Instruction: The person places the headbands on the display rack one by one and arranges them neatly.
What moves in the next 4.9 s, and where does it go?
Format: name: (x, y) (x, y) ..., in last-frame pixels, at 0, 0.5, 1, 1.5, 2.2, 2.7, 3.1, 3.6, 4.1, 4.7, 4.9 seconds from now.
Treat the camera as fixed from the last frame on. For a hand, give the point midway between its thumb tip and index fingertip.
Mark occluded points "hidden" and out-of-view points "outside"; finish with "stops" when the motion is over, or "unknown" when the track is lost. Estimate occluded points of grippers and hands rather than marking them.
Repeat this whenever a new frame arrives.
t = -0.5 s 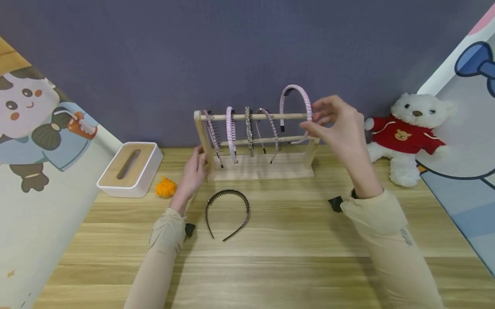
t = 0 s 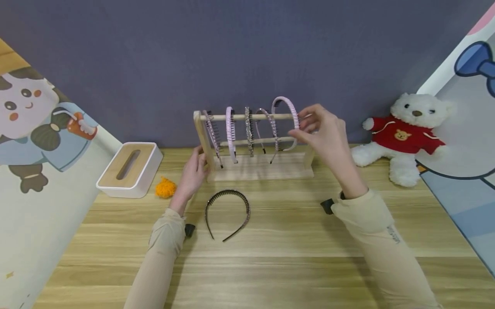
light pink headband: (285, 123) (284, 129) (286, 130) stops
black headband with pink rhinestones: (227, 213) (227, 213) (227, 213) (227, 213) (227, 213) (227, 213) (227, 213) (228, 213) (229, 215) (234, 211) (237, 208)
right hand: (298, 124) (294, 129) (295, 129) (296, 130) (256, 171) (246, 190) (245, 199) (244, 208) (245, 207) (249, 199) (253, 196)

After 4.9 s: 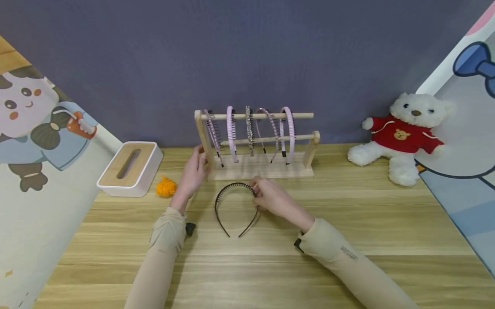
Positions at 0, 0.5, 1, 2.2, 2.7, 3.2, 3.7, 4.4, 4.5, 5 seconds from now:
black headband with pink rhinestones: (237, 208) (246, 201) (258, 198) (307, 178) (323, 166) (338, 147) (338, 129) (329, 119) (328, 116) (313, 109)
right hand: (253, 195) (263, 188) (276, 185) (328, 174) (350, 166) (361, 150) (357, 133) (346, 124) (343, 122) (326, 116)

